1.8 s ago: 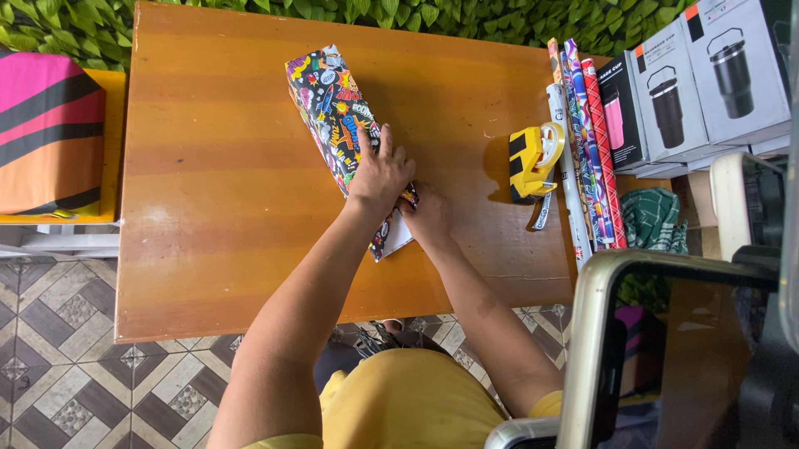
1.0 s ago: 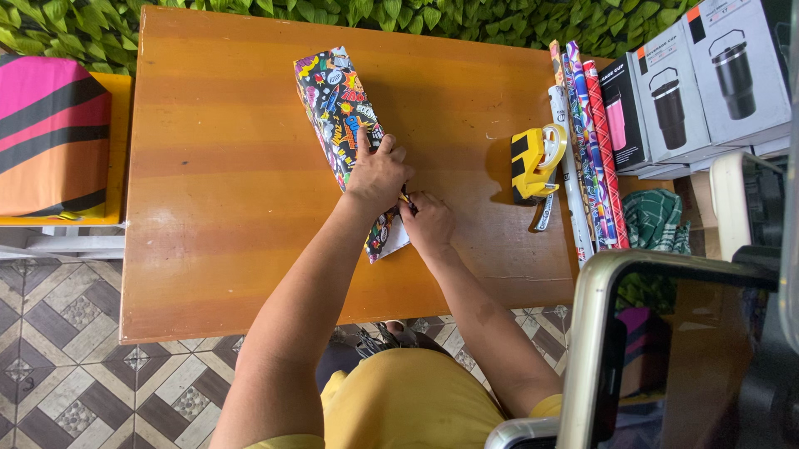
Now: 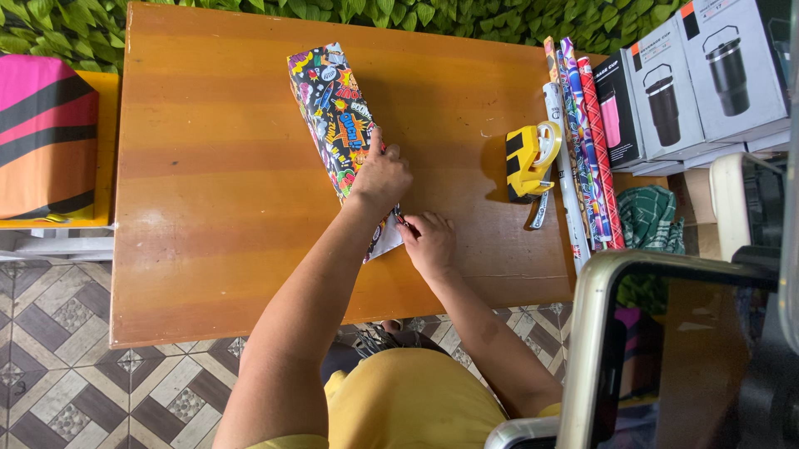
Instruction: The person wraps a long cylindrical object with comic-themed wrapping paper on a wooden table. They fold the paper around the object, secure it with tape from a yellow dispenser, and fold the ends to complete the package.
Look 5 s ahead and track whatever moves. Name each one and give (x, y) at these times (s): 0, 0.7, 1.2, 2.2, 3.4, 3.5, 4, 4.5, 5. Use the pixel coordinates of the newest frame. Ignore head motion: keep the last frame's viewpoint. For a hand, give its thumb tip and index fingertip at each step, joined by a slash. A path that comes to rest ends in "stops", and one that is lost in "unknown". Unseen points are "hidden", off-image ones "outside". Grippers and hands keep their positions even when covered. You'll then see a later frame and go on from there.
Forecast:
left hand: (391, 184)/(390, 182) (391, 188)/(389, 183) (392, 185)/(390, 183) (389, 185)/(390, 184) (400, 196)/(415, 175) (364, 226)/(366, 215) (343, 205)/(351, 208) (368, 202)/(401, 177) (373, 209)/(405, 162)
right hand: (399, 226)/(407, 223) (391, 206)/(401, 201) (400, 204)/(405, 205) (357, 250)/(363, 219) (358, 227)/(367, 218) (359, 226)/(366, 210) (359, 230)/(370, 225) (377, 222)/(389, 227) (390, 211)/(410, 217)

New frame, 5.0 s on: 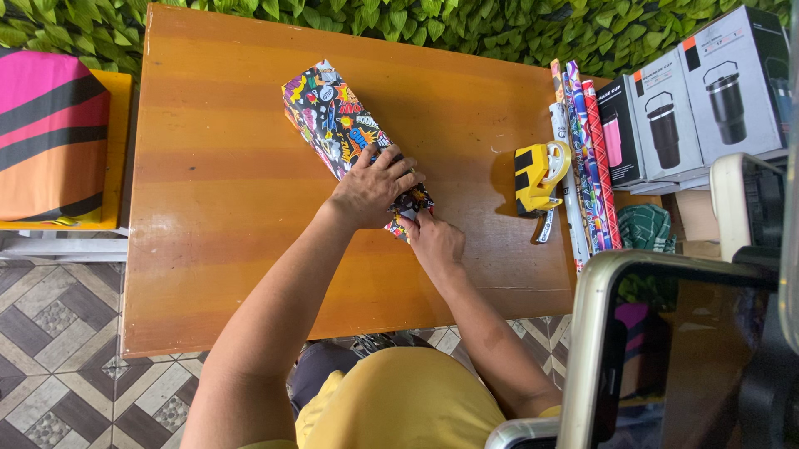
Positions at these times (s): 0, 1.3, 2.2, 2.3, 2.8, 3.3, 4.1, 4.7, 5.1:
long box wrapped in comic-print paper: (355, 147) (343, 155) (338, 148) (339, 148) (340, 152) (334, 147) (320, 159) stops
left hand: (387, 217)/(421, 173) (392, 207)/(411, 168) (385, 216)/(410, 171) (385, 222)/(410, 171) (388, 219)/(420, 171) (373, 226)/(389, 210) (371, 228)/(382, 217) (374, 226)/(395, 211) (366, 224)/(372, 218)
right hand: (401, 220)/(420, 226) (382, 246)/(390, 218) (376, 248)/(385, 215) (379, 233)/(383, 214) (381, 226)/(392, 194) (373, 226)/(387, 198) (363, 243)/(363, 228) (368, 229)/(370, 219) (372, 216)/(374, 215)

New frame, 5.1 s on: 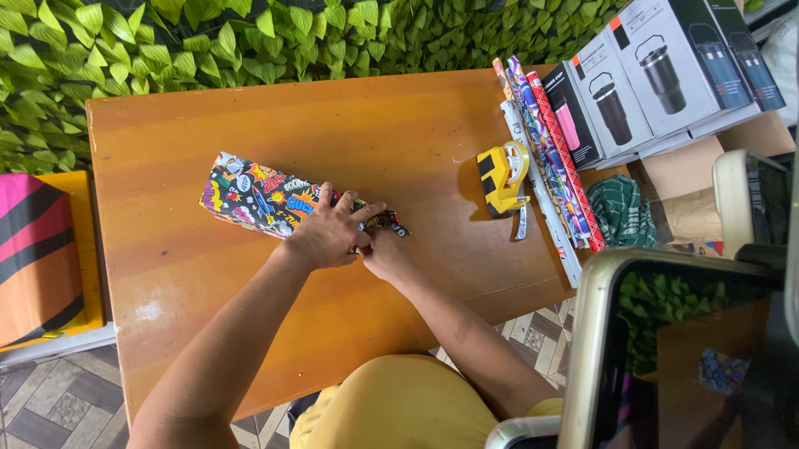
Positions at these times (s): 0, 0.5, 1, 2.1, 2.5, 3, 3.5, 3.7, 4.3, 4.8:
left hand: (352, 258)/(358, 251) (356, 255)/(361, 243) (356, 261)/(369, 243) (352, 263)/(362, 247) (354, 263)/(370, 246) (355, 263)/(362, 247) (355, 261)/(373, 226) (353, 262)/(376, 222) (355, 258)/(365, 232) (353, 258)/(362, 235)
right hand: (360, 244)/(362, 241) (367, 242)/(367, 233) (372, 233)/(372, 227) (372, 238)/(373, 230) (373, 239)/(370, 236) (387, 220)/(391, 197) (374, 235)/(377, 231) (376, 241)/(377, 233) (380, 240)/(378, 223) (374, 241)/(371, 230)

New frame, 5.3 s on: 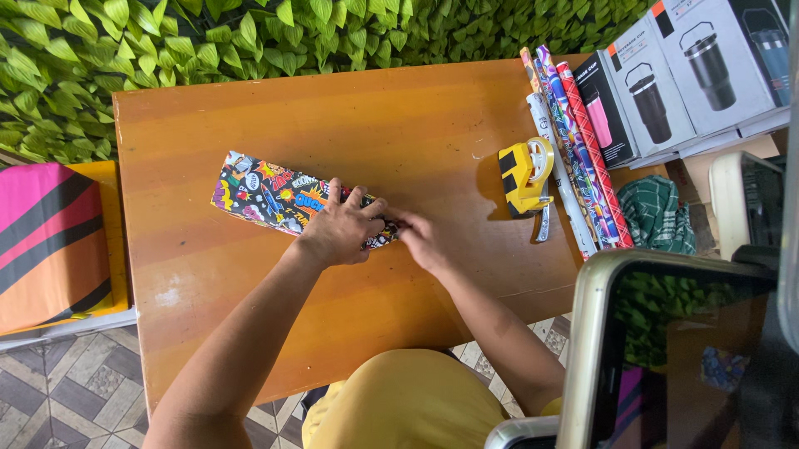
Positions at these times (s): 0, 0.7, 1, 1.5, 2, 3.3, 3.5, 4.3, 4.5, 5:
long box wrapped in comic-print paper: (302, 202) (326, 209) (320, 220) (327, 235) (332, 232) (347, 219) (347, 229) (415, 201) (426, 180) (416, 173)
left hand: (362, 255)/(369, 234) (386, 258)/(388, 241) (387, 264)/(395, 232) (408, 250)/(409, 220) (413, 246)/(423, 217) (414, 264)/(422, 233) (419, 260)/(427, 243) (454, 246)/(435, 211) (442, 226)/(430, 182) (427, 211)/(415, 181)
right hand: (400, 229)/(390, 214) (411, 220)/(404, 226) (410, 221)/(410, 230) (413, 227)/(415, 216) (424, 234)/(421, 218) (444, 203)/(435, 193) (431, 242)/(419, 196) (451, 199)/(449, 154) (436, 175)/(436, 145) (428, 144)/(422, 134)

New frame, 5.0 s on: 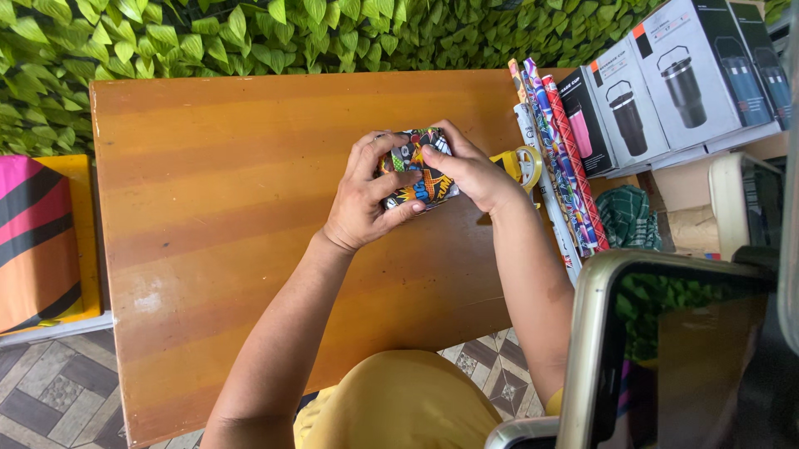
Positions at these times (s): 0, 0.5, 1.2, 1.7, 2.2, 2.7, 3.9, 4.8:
long box wrapped in comic-print paper: (413, 172) (396, 175) (395, 174) (389, 177) (389, 180) (418, 195) (421, 214) (405, 197)
left hand: (425, 210)/(414, 180) (412, 193)/(398, 171) (405, 200)/(414, 171) (410, 190)/(408, 152) (396, 215)/(397, 161) (427, 237)/(430, 199) (457, 259)/(472, 253) (454, 232)/(466, 223)
right hand: (425, 144)/(418, 135) (428, 187)/(430, 162) (428, 183)/(422, 163) (437, 167)/(409, 128) (430, 170)/(403, 137) (440, 229)/(428, 176) (522, 202)/(517, 206) (529, 225)/(526, 226)

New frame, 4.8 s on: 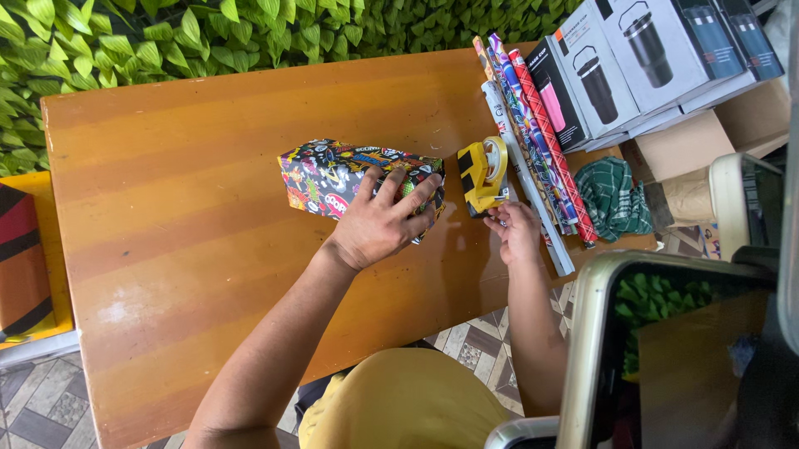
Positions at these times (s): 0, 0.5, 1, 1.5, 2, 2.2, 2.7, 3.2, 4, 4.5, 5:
long box wrapped in comic-print paper: (362, 187) (365, 189) (373, 226) (375, 227) (370, 226) (369, 225) (367, 224) (357, 222) (370, 244) (380, 240) (390, 216)
piece of clear adhesive tape: (492, 207) (492, 211) (462, 241) (453, 251) (450, 250) hidden hidden hidden hidden hidden hidden
left hand: (416, 219)/(428, 209) (411, 229)/(428, 214) (402, 281)/(434, 255) (404, 287)/(438, 258) (409, 281)/(437, 262) (408, 276)/(433, 262) (415, 268)/(435, 258) (417, 277)/(417, 271) (415, 287)/(443, 269) (417, 281)/(453, 256) (419, 257)/(455, 216)
right hand: (508, 204)/(505, 206) (496, 210)/(495, 214) (469, 256)/(470, 258) (453, 261)/(455, 258) (456, 260)/(458, 256) (463, 262)/(467, 262) (446, 254)/(447, 247) (442, 254)/(448, 248) (458, 252)/(449, 227) (468, 246)/(452, 217) (473, 234)/(462, 200)

